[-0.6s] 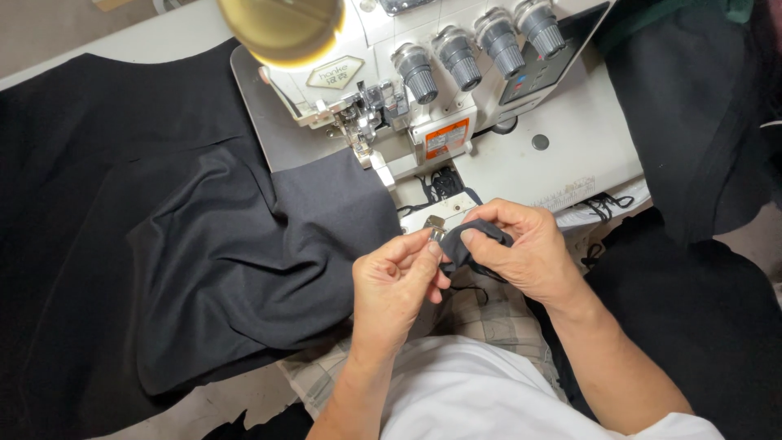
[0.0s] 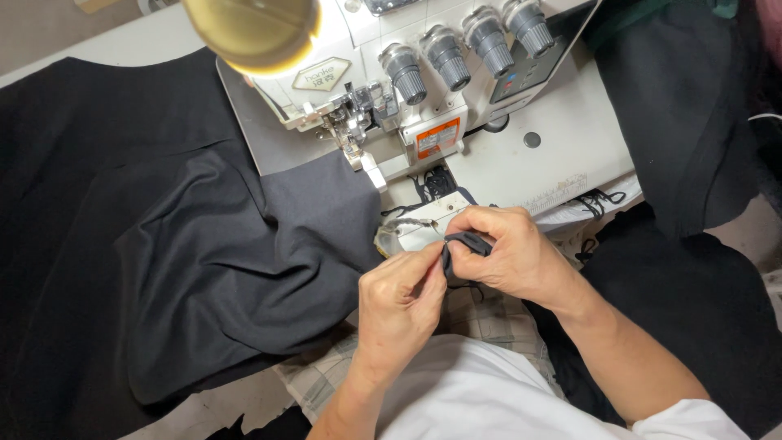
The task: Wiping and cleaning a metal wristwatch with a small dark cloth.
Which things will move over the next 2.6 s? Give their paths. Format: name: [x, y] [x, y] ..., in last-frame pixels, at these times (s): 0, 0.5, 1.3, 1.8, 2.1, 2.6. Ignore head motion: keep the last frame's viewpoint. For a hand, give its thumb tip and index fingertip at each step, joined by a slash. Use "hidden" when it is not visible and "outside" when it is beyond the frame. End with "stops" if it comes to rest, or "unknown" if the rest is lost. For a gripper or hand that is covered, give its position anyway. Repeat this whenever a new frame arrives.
metal wristwatch: [408, 237] [425, 241] [420, 241] [422, 245] stops
small dark cloth: [466, 247] [469, 251] [469, 255] [473, 260] stops
left hand: [440, 269]/[446, 243] [445, 269]/[451, 253] [444, 275]/[450, 256] [445, 277]/[452, 260] stops
right hand: [458, 254]/[455, 245] [459, 261]/[459, 250] [461, 267]/[458, 255] [462, 271]/[462, 261] stops

